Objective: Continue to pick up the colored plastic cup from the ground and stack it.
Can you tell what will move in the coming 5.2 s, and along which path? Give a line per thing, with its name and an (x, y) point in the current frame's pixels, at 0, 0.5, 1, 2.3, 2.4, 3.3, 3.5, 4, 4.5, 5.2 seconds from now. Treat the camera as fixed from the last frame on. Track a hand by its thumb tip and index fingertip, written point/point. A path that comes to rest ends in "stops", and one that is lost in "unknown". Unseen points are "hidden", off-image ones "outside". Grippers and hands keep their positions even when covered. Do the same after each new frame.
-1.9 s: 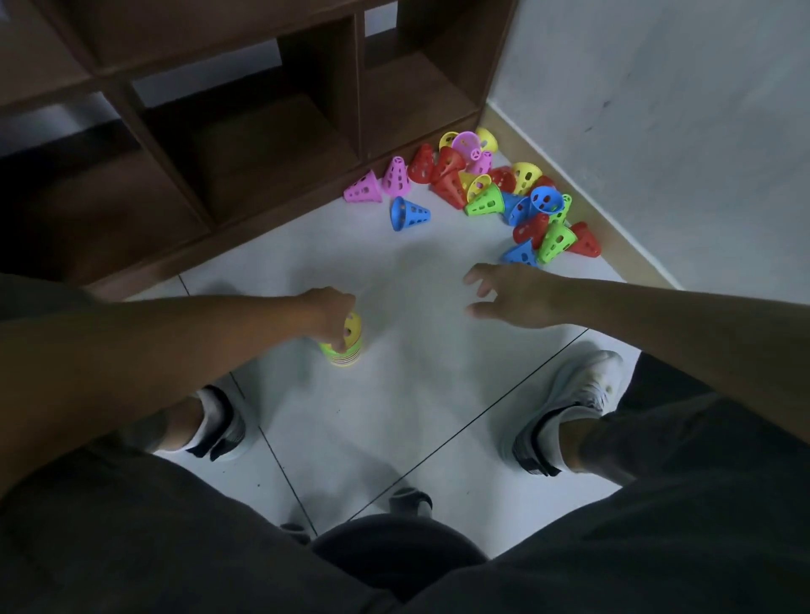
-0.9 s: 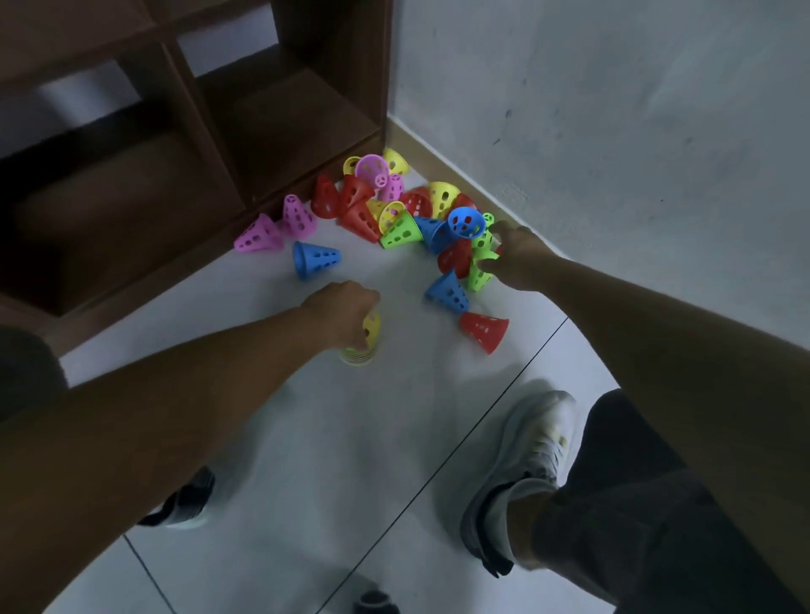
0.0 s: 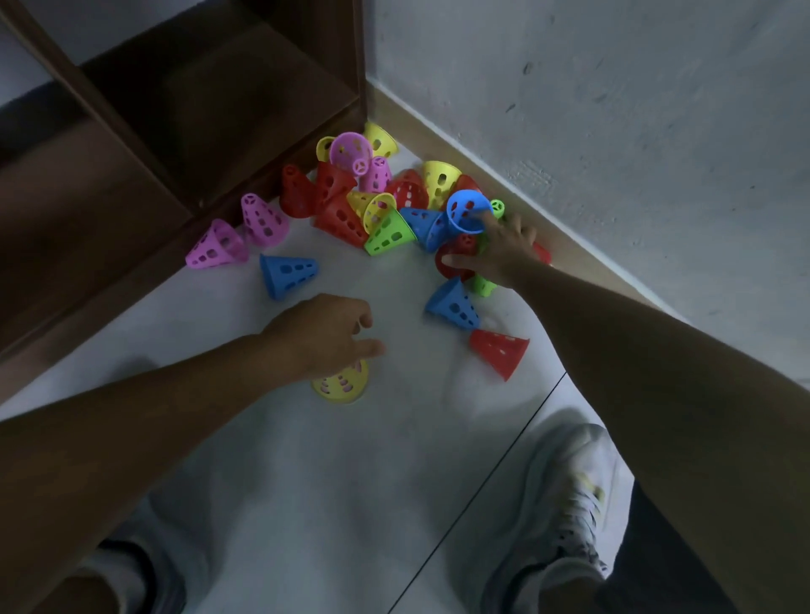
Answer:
red perforated cup: (456, 257) (456, 257) (456, 257) (456, 257) (456, 257) (471, 257) (467, 239) (305, 266) (298, 369) (290, 380)
blue perforated cup: (468, 211) (468, 211) (459, 211) (470, 200) (479, 186) (557, 222) (545, 210) (460, 156) (466, 288) (355, 243)
green perforated cup: (482, 284) hidden hidden (464, 254) (475, 245) (550, 279) (542, 267) (491, 234) (531, 399) (429, 342)
left hand: (385, 345)/(368, 322) (393, 303)/(380, 286) (386, 267)/(378, 253) (405, 184)/(451, 230) (402, 179)/(441, 228) (473, 251)/(470, 235) (471, 230)/(461, 218) (327, 255)/(314, 230) (309, 357)/(320, 324) (332, 293)/(351, 234)
right hand: (445, 262)/(473, 217) (441, 247)/(478, 208) (448, 262)/(474, 216) (448, 247)/(470, 218) (457, 235)/(482, 203) (531, 248)/(549, 246) (518, 238)/(538, 230) (446, 213)/(464, 187) (460, 360)/(491, 312) (372, 309)/(392, 279)

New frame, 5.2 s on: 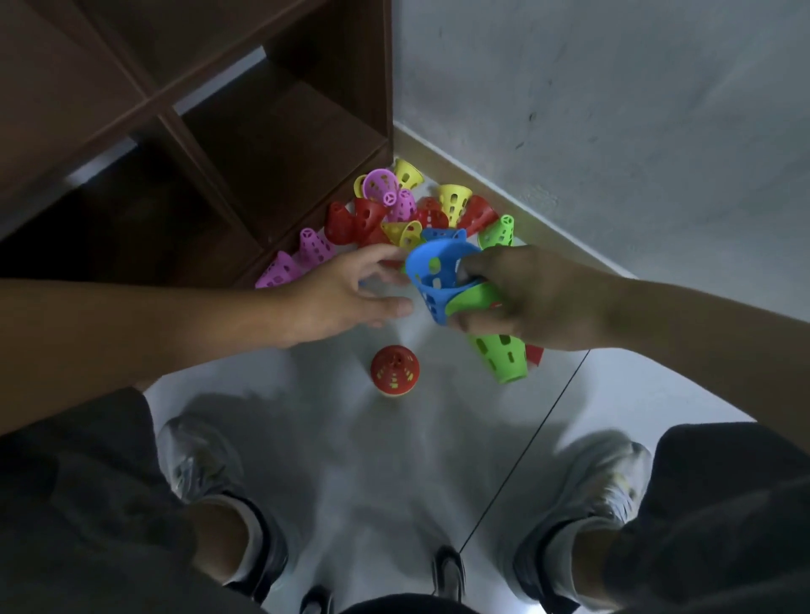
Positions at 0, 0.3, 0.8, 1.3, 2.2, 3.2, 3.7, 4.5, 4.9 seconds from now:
blue perforated cup: (440, 275) (426, 259) (385, 323) (395, 370) (394, 367) hidden hidden hidden hidden
green perforated cup: (492, 335) (473, 319) (493, 327) (494, 313) (469, 270) (393, 373) (393, 373) hidden hidden
red perforated cup: hidden hidden (534, 344) (530, 326) (473, 330) (476, 313) (452, 299) (395, 368) (395, 368)
left hand: (411, 308)/(417, 263) (415, 295)/(433, 265) (385, 345)/(359, 328) (400, 351)/(382, 323) (459, 258)/(465, 221) (446, 336)/(437, 301) (440, 310)/(433, 298) (393, 334)/(375, 322) (394, 272)/(381, 262)
right hand: (449, 317)/(459, 296) (430, 300)/(439, 289) (453, 308)/(450, 264) (468, 279)/(471, 298) (477, 231)/(457, 254) (461, 297)/(463, 257) (465, 259)/(454, 287) (491, 301)/(496, 304) (487, 265)/(504, 237)

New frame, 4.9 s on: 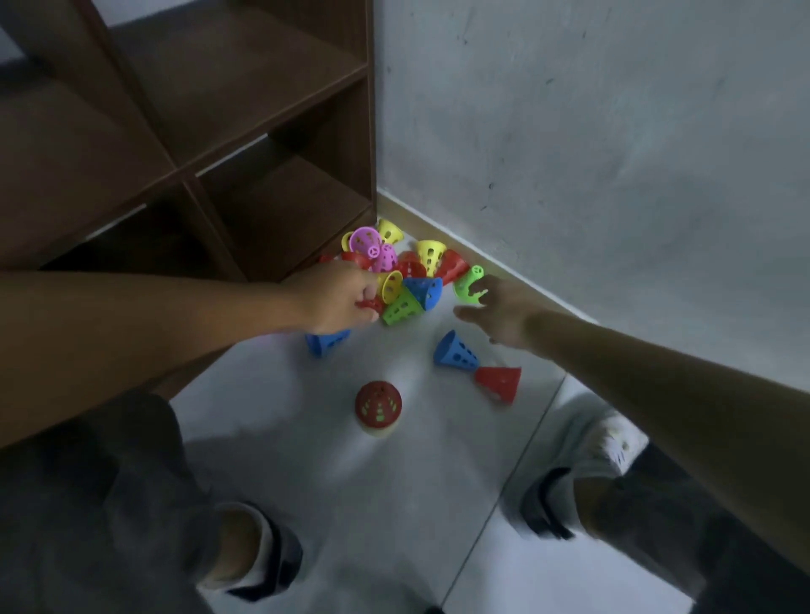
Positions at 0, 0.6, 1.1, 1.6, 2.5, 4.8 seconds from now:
yellow perforated cup: (430, 256) (430, 256) (430, 256) (425, 257) (441, 258) (411, 343)
red perforated cup: (410, 265) (410, 265) (410, 265) (406, 264) (430, 285) (430, 416)
red perforated cup: (451, 266) (451, 266) hidden hidden hidden (432, 362)
yellow perforated cup: (390, 286) (390, 286) (390, 286) (386, 281) (383, 269) (311, 405)
pink perforated cup: (364, 242) (364, 242) (371, 235) (376, 257) (372, 245) (347, 363)
red perforated cup: (356, 260) (356, 260) hidden hidden hidden (270, 410)
left hand: (377, 312)/(365, 304) (377, 277)/(373, 242) (397, 278)/(387, 232) (388, 271)/(378, 250) (381, 263)/(380, 246) (327, 416)/(368, 377)
right hand: (457, 306)/(471, 283) (428, 276)/(445, 241) (404, 278)/(437, 236) (402, 262)/(441, 250) (443, 272)/(443, 272) (447, 380)/(429, 385)

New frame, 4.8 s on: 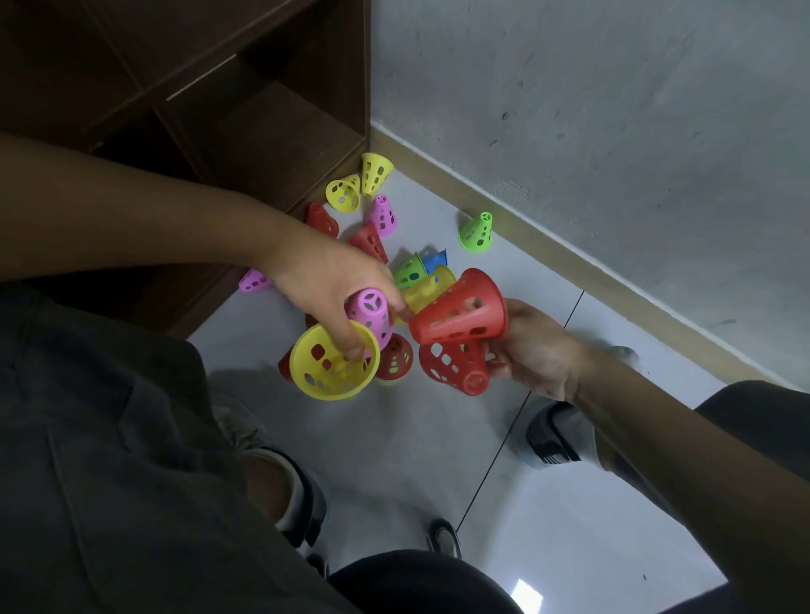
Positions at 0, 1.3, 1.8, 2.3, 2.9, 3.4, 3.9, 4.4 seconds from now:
yellow perforated cup: (428, 290) hidden hidden (387, 356) stops
red perforated cup: (454, 365) (459, 362) (457, 337) (448, 321) (453, 313) (412, 299) (389, 294) (380, 307)
red perforated cup: (461, 310) (499, 389) (496, 372) (486, 355) (491, 346) (466, 288) (442, 282) (430, 298)
yellow perforated cup: (334, 360) hidden hidden (302, 392) (332, 384) (322, 367) (305, 326) (307, 334)
pink perforated cup: (368, 314) hidden hidden (333, 347) (359, 344) (346, 325) (336, 291) (341, 299)
red perforated cup: (287, 366) hidden hidden (241, 382) (283, 381) (271, 368) (256, 312) (257, 314)
right hand: (469, 328)/(457, 334) (480, 330)/(466, 331) (475, 320)/(483, 323) (469, 306)/(482, 312) (476, 299)/(491, 308) (435, 302)/(447, 298) (429, 303)/(438, 303) (427, 318)/(419, 322)

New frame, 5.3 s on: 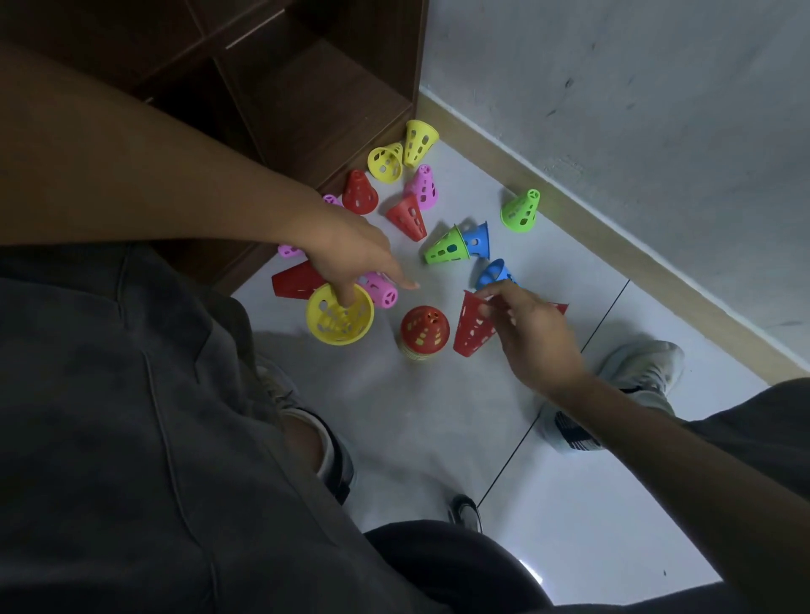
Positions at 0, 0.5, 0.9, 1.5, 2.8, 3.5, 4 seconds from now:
red perforated cup: (475, 324) (462, 300) (449, 310) (423, 329) (423, 329) (423, 329) hidden
yellow perforated cup: (339, 314) (324, 301) (335, 287) (407, 234) (460, 207) (455, 296) (424, 329)
pink perforated cup: (378, 290) (362, 272) (370, 252) (412, 184) (413, 177) (401, 185) (415, 178)
red perforated cup: (296, 281) (278, 272) (286, 268) (359, 258) (407, 235) (387, 239) (408, 240)
left hand: (363, 336)/(416, 291) (340, 291)/(397, 260) (350, 277)/(393, 240) (406, 233)/(407, 211) (461, 156)/(448, 174) (432, 175)/(420, 176) (447, 164)/(433, 168)
right hand: (490, 305)/(481, 294) (486, 294)/(472, 290) (470, 311)/(458, 312) (472, 246)/(457, 258) (493, 217)/(452, 226) (479, 271)/(479, 269) (450, 277)/(458, 266)

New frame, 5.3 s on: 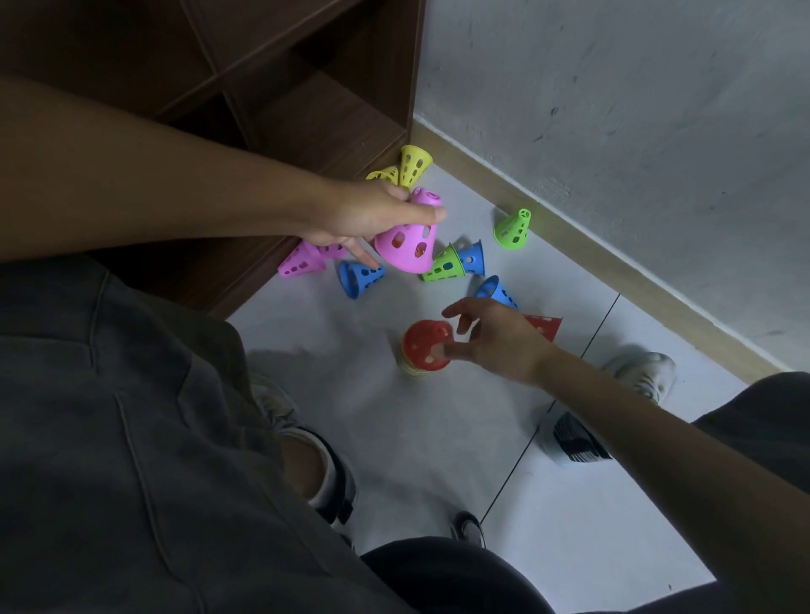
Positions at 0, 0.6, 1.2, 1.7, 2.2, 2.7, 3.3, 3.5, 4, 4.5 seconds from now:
pink perforated cup: (410, 235) (430, 290) (427, 345) stops
red perforated cup: (544, 328) (544, 328) (544, 328) (544, 328) (543, 299) (542, 295) (521, 290) (519, 281) (517, 234) (514, 263)
green perforated cup: (444, 265) (444, 265) (444, 265) (444, 265) (449, 271) (458, 279) (456, 288) (456, 277) (428, 219) (350, 206)
blue perforated cup: (471, 258) (471, 258) (471, 258) (471, 258) (474, 256) (476, 270) (480, 273) (480, 260) (465, 202) (410, 188)
blue perforated cup: (495, 294) (495, 294) (495, 294) (495, 294) (495, 294) (495, 294) (496, 292) (495, 280) (482, 225) (434, 228)
left hand: (440, 221)/(424, 222) (464, 288)/(462, 273) (452, 335)/(467, 314) (460, 278)/(458, 263) (463, 278)/(482, 229) (461, 285)/(482, 259) (484, 300)/(496, 261) (490, 290)/(492, 258) (471, 238)/(479, 197) (413, 240)/(431, 190)
right hand: (437, 347)/(442, 315) (500, 313)/(499, 310) (553, 319)/(551, 312) (518, 337)/(542, 298) (518, 321)/(544, 291) (516, 324)/(534, 285) (493, 320)/(506, 287) (490, 314)/(502, 280) (490, 277)/(490, 224) (480, 267)/(483, 258)

